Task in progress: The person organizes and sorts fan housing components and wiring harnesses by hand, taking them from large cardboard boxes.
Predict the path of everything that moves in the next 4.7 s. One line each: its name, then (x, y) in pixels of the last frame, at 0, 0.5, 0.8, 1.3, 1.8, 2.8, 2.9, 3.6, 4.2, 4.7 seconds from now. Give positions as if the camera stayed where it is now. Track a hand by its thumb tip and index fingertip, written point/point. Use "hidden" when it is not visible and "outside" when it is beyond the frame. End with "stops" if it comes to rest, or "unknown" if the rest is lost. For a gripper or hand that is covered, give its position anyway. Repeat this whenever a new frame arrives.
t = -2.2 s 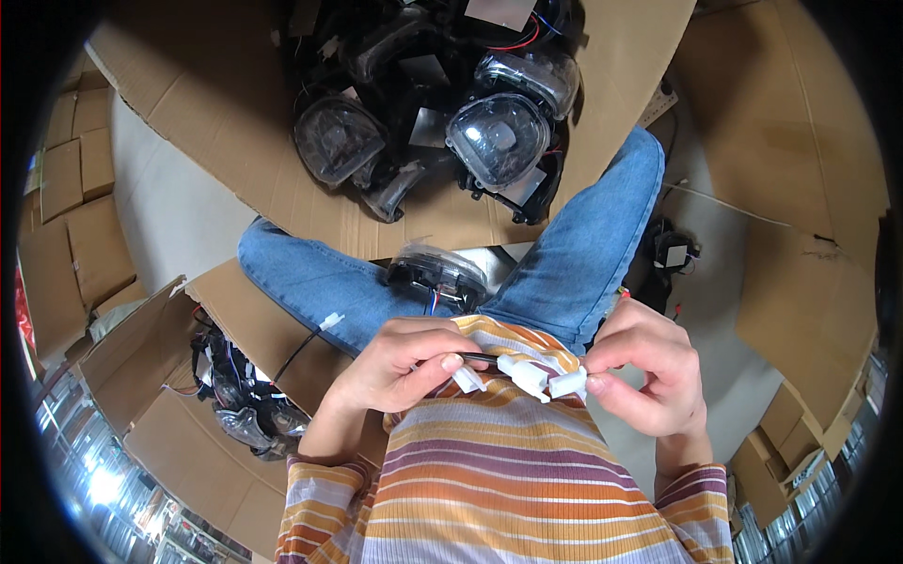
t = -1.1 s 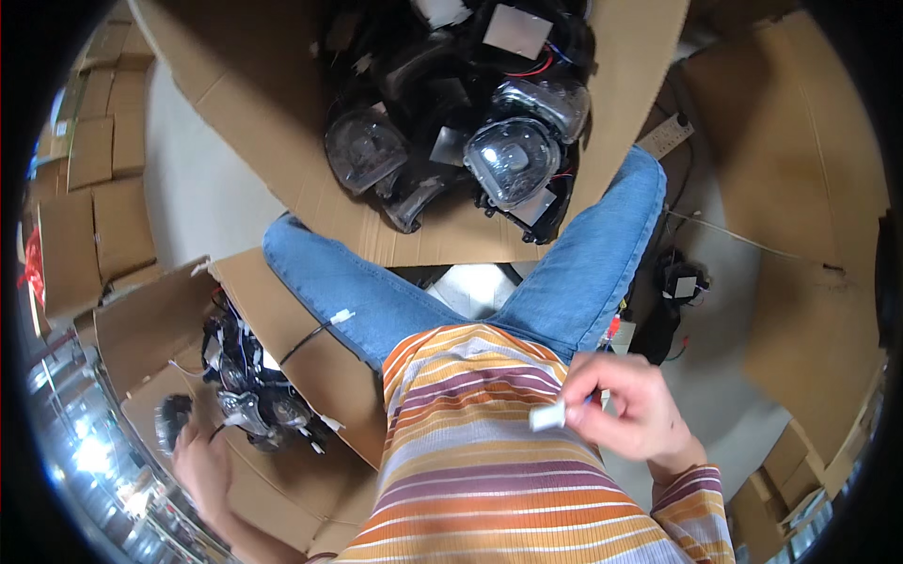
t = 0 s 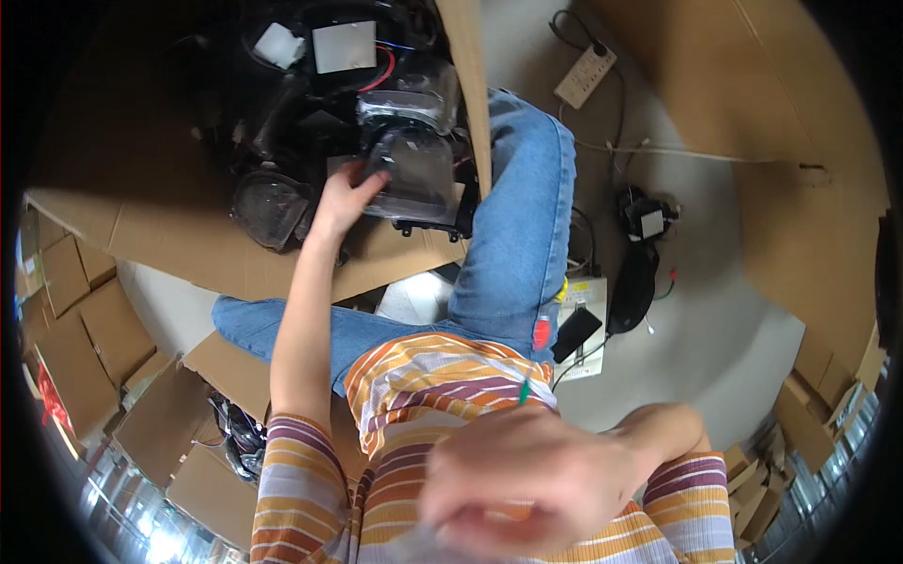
white test plug with coloured leads: (523, 395) (487, 416) (479, 411) (451, 383) (436, 386) (422, 366) (418, 366) (469, 350) (444, 394) (462, 396)
black housing with clear lens and wires: (409, 172) (417, 259) (410, 264) (378, 295) (381, 304) (337, 294) (338, 292) (339, 302) (344, 303) (331, 321)
left hand: (394, 175)/(376, 163) (435, 278)/(430, 259) (461, 261)/(453, 247) (434, 320)/(419, 306) (397, 328)/(400, 316) (389, 359)/(401, 330) (389, 360)/(400, 329) (392, 361)/(404, 328) (386, 385)/(399, 377) (377, 407)/(387, 393)
right hand: (460, 532)/(447, 519) (506, 416)/(507, 410) (498, 416)/(498, 408) (470, 387)/(469, 379) (454, 390)/(453, 383) (438, 374)/(445, 367) (439, 372)/(445, 367) (485, 355)/(485, 354) (466, 398)/(466, 394) (482, 393)/(481, 391)

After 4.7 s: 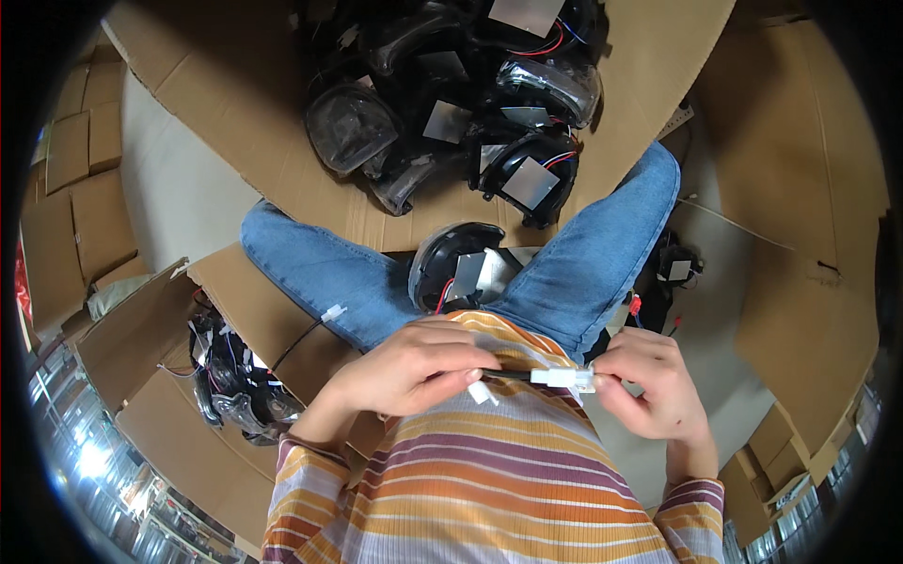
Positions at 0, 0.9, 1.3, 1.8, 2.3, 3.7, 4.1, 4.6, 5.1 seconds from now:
white test plug with coloured leads: (580, 379) (600, 366) (611, 357) (554, 379) (626, 397) (594, 376) (582, 353) (626, 337) (623, 321)
black housing with clear lens and wires: (529, 178) (539, 180) (517, 180) (435, 263) (469, 247) (461, 239) (442, 245) (372, 292) (205, 395)
left hand: (470, 378)/(487, 365) (547, 190)/(543, 168) (522, 185)/(509, 177) (448, 260)/(461, 249) (486, 349)/(506, 334) (460, 346)/(482, 332) (452, 343)/(475, 329) (275, 420)/(276, 387) (290, 298)/(281, 272)
right hand: (602, 379)/(604, 377) (619, 372)/(618, 369) (627, 364)/(626, 363) (573, 387)/(574, 383) (635, 399)/(640, 396) (616, 380)/(614, 381) (604, 362)/(606, 362) (634, 344)/(636, 345) (642, 329)/(640, 330)

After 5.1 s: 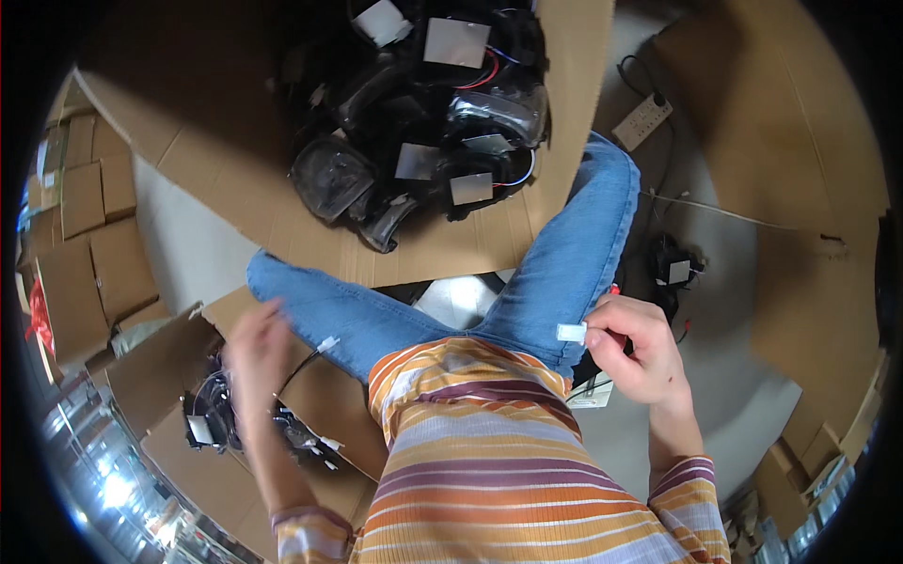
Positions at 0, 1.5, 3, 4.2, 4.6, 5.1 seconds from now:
white test plug with coloured leads: (571, 333) (506, 366) (500, 334) (535, 381) (575, 347) (500, 334)
black housing with clear lens and wires: (473, 185) (421, 274) (448, 290) (415, 276) (370, 309) (189, 436)
left hand: (281, 334)/(272, 311) (434, 298)/(466, 288) (481, 329)/(509, 325) (443, 367)/(463, 351) (323, 399)/(324, 373) (184, 456)/(183, 453)
right hand: (593, 338)/(592, 339) (527, 373)/(527, 369) (522, 347)/(531, 345) (560, 389)/(560, 385) (591, 355)/(588, 358) (515, 341)/(513, 334)

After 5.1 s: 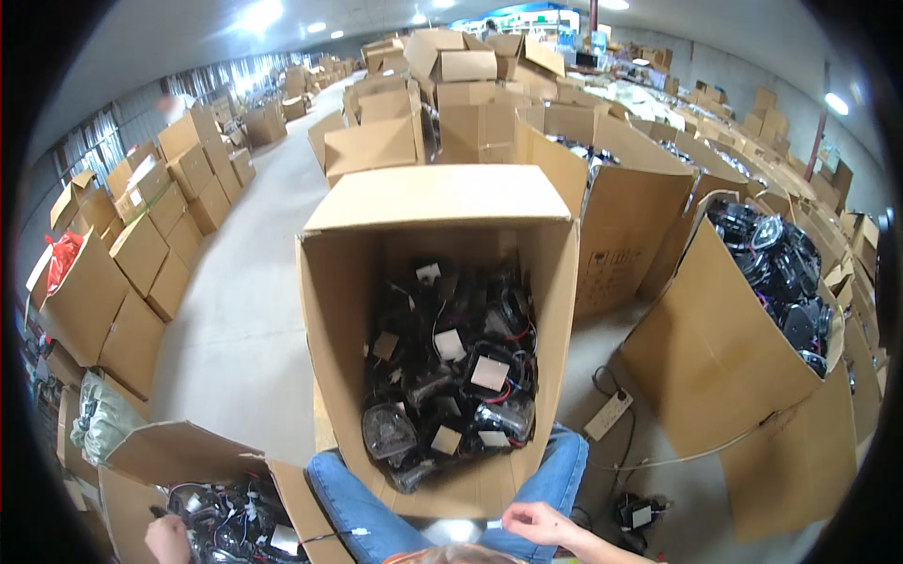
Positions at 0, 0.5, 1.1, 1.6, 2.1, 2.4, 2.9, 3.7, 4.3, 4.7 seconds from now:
white test plug with coloured leads: (495, 525) (535, 485) (525, 469) (528, 467) (527, 473) stops
left hand: (175, 524)/(173, 522) (346, 449)/(336, 435) (352, 450)/(339, 450) stops
right hand: (504, 527)/(503, 527) (539, 488)/(541, 487) (530, 473)/(534, 472) stops

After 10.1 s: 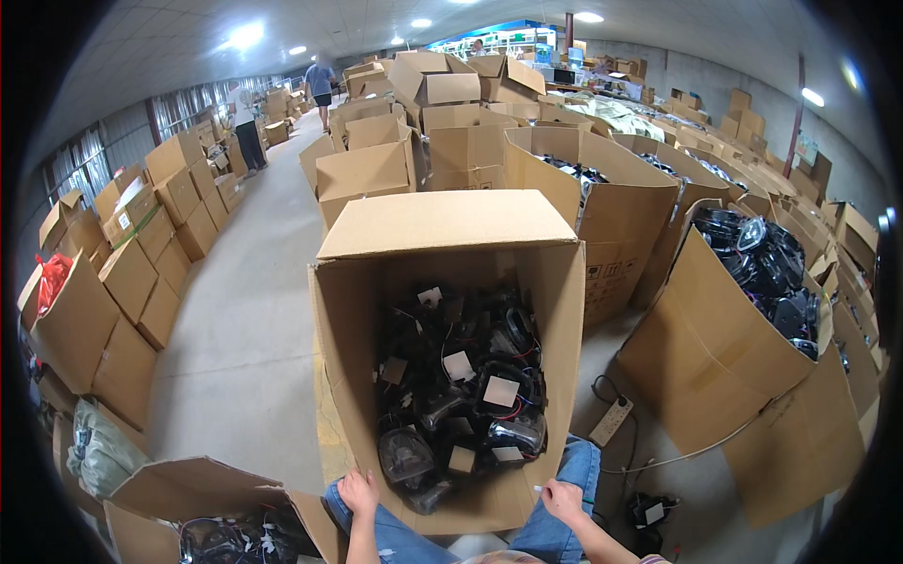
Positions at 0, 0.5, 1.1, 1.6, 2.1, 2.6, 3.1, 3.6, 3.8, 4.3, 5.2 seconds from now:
white test plug with coloured leads: (538, 488) (538, 489) (542, 494) (576, 492) (560, 504) (552, 495) (551, 495) (548, 500) (544, 505) (533, 519) (537, 546)
large open cardboard box of housings: (449, 362) (449, 362) (449, 370) (474, 405) (450, 401) (446, 390) (443, 385) (443, 366) (443, 357) (445, 395) (445, 395)
black housing with clear lens and wires: hidden hidden hidden hidden (489, 503) (489, 503) (489, 503) (489, 503) (489, 503) (489, 503) (511, 487)
left hand: (368, 474)/(357, 475) (365, 457)/(347, 445) (399, 261)/(401, 243) (405, 363)/(409, 351) (371, 356)/(384, 332) (376, 313)/(386, 290) (377, 292)/(387, 268) (386, 254)/(395, 240) (385, 250)/(394, 238) (413, 317)/(409, 303) (481, 516)/(477, 512)
right hand: (545, 490)/(549, 491) (544, 492)/(548, 493) (548, 497)/(551, 498) (576, 495)/(579, 497) (568, 506)/(570, 507) (557, 496)/(561, 496) (557, 497)/(560, 497) (555, 501)/(559, 502) (551, 505)/(555, 507) (544, 520)/(545, 519) (546, 545)/(543, 544)

